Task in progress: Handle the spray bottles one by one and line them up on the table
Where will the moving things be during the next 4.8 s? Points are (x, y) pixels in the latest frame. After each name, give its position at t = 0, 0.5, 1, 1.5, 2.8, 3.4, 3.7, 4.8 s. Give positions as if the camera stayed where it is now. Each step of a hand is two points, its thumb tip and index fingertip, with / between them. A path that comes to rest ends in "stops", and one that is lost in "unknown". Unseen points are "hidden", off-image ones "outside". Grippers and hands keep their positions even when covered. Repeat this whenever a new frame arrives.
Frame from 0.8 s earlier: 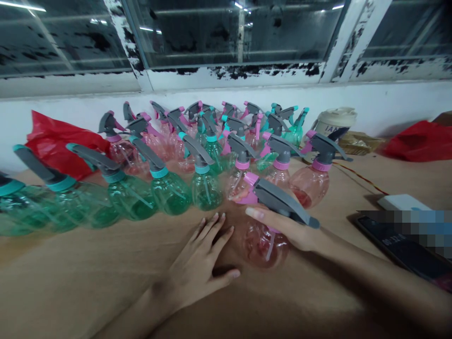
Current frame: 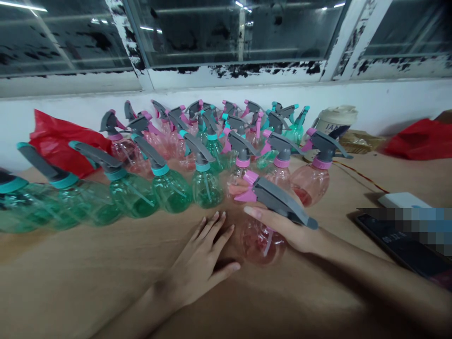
pink spray bottle: (266, 230) (265, 230) (266, 231) (266, 231) (267, 231) (270, 231) (326, 224) (349, 172)
left hand: (238, 266)/(233, 227) (238, 266)/(234, 226) (238, 264)/(233, 227) (238, 264)/(234, 228) (238, 265)/(234, 228) (238, 263)/(233, 229) (234, 259)/(231, 226) (289, 258)/(298, 228)
right hand: (247, 213)/(236, 195) (247, 207)/(248, 211) (248, 211)/(243, 200) (247, 211)/(245, 208) (249, 236)/(242, 201) (269, 231)/(268, 216) (334, 216)/(324, 195) (359, 159)/(350, 159)

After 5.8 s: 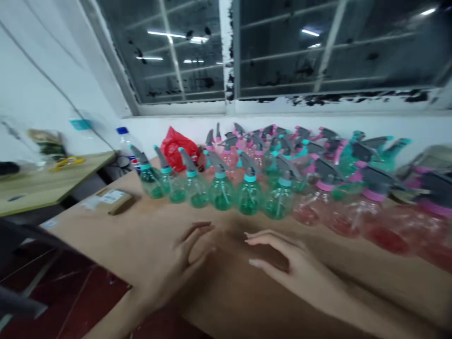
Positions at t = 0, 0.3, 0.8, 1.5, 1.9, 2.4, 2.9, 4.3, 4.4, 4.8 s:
green spray bottle: (149, 178) (149, 178) (151, 181) (175, 220) (310, 243) (340, 248) (350, 241) (351, 240) (350, 241) (353, 243)
left hand: (209, 250)/(215, 227) (146, 198)/(143, 194) (152, 180)/(151, 175) (189, 235)/(177, 205) (323, 278)/(299, 223) (341, 287)/(319, 233) (307, 279)/(300, 230) (308, 277)/(301, 234) stops
right hand: (255, 260)/(248, 245) (167, 233)/(160, 221) (149, 219)/(143, 207) (173, 234)/(182, 197) (296, 226)/(300, 201) (333, 223)/(323, 207) (332, 222)/(316, 205) (331, 225)/(316, 204) (330, 224)/(315, 205) (332, 221)/(329, 222)

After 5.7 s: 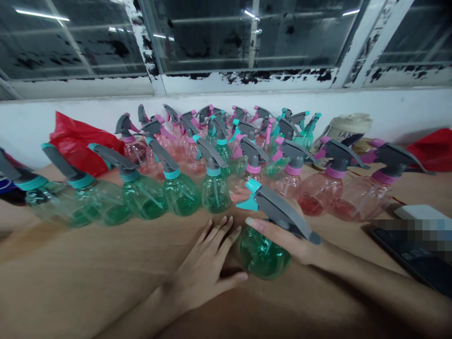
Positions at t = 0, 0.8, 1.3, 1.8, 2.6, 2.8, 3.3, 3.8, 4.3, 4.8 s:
green spray bottle: (266, 242) (267, 243) (268, 241) (272, 242) (270, 243) (270, 243) (271, 241) (259, 253) outside outside
left hand: (246, 276)/(241, 230) (246, 275)/(242, 228) (247, 274)/(243, 228) (246, 274)/(242, 227) (246, 275)/(243, 230) (246, 274)/(243, 229) (246, 275)/(242, 229) (250, 290)/(238, 226) outside/(115, 286) outside
right hand: (248, 226)/(238, 199) (248, 226)/(242, 212) (249, 225)/(247, 216) (251, 221)/(251, 223) (250, 227)/(248, 220) (249, 226)/(243, 211) (250, 224)/(244, 208) (236, 230)/(226, 209) outside/(31, 292) outside

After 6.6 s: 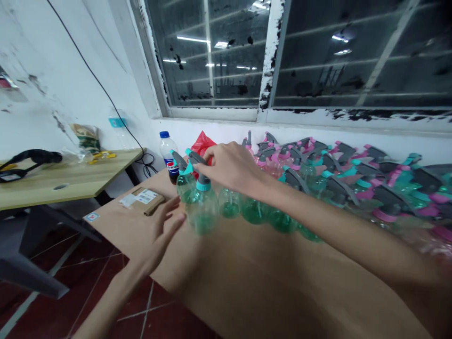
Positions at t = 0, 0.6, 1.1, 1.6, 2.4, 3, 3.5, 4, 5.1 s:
green spray bottle: (203, 202) (341, 271) (377, 283) (398, 289) (400, 289) (398, 287) (397, 288) (398, 285) (401, 288)
left hand: (184, 214)/(182, 197) (356, 313)/(335, 254) (403, 333)/(367, 257) (353, 283)/(339, 260) (319, 268)/(345, 261) (333, 273)/(340, 256) stops
right hand: (200, 165)/(210, 173) (384, 266)/(368, 237) (408, 272)/(393, 236) (398, 263)/(373, 236) (403, 259)/(396, 258) (398, 262)/(375, 238) (397, 262)/(376, 242) (400, 261)/(377, 238) (403, 257)/(391, 254)

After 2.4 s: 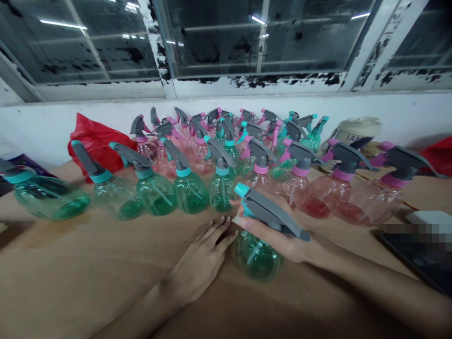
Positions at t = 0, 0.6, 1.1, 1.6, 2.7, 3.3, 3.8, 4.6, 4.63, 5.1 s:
left hand: (217, 248)/(238, 231) (229, 248)/(236, 228) stops
right hand: (239, 223)/(241, 222) (239, 226)/(226, 207) (239, 227)/(228, 211) (240, 225)/(229, 207) (240, 220)/(238, 219) (240, 224)/(226, 202) (242, 221)/(235, 214) (240, 227)/(231, 204) (240, 227)/(231, 205) (241, 222)/(235, 214)

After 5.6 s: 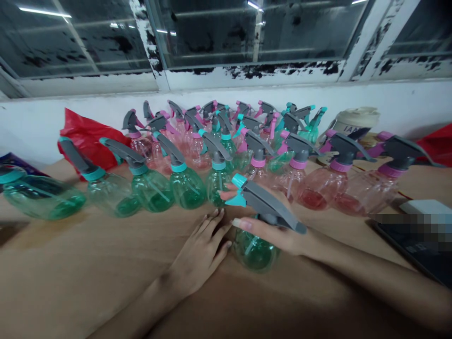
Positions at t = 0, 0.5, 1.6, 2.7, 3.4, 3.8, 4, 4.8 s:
green spray bottle: (257, 235) (189, 281) (48, 232) (66, 205) (60, 199) stops
green spray bottle: (108, 189) (108, 189) (108, 189) (106, 199) (110, 201) (116, 240) (154, 255) (264, 249)
left hand: (226, 241)/(231, 223) (203, 299)/(194, 238) (59, 256)/(36, 231) (78, 218)/(49, 203) (111, 218)/(98, 202) (113, 262)/(101, 247) (155, 288)/(133, 272) (229, 239)/(230, 229)
right hand: (234, 230)/(228, 198) (153, 292)/(171, 222) outside/(36, 205) (78, 227)/(108, 183) (95, 218)/(112, 185) (79, 277)/(119, 218) (104, 286)/(139, 208) (252, 224)/(231, 199)

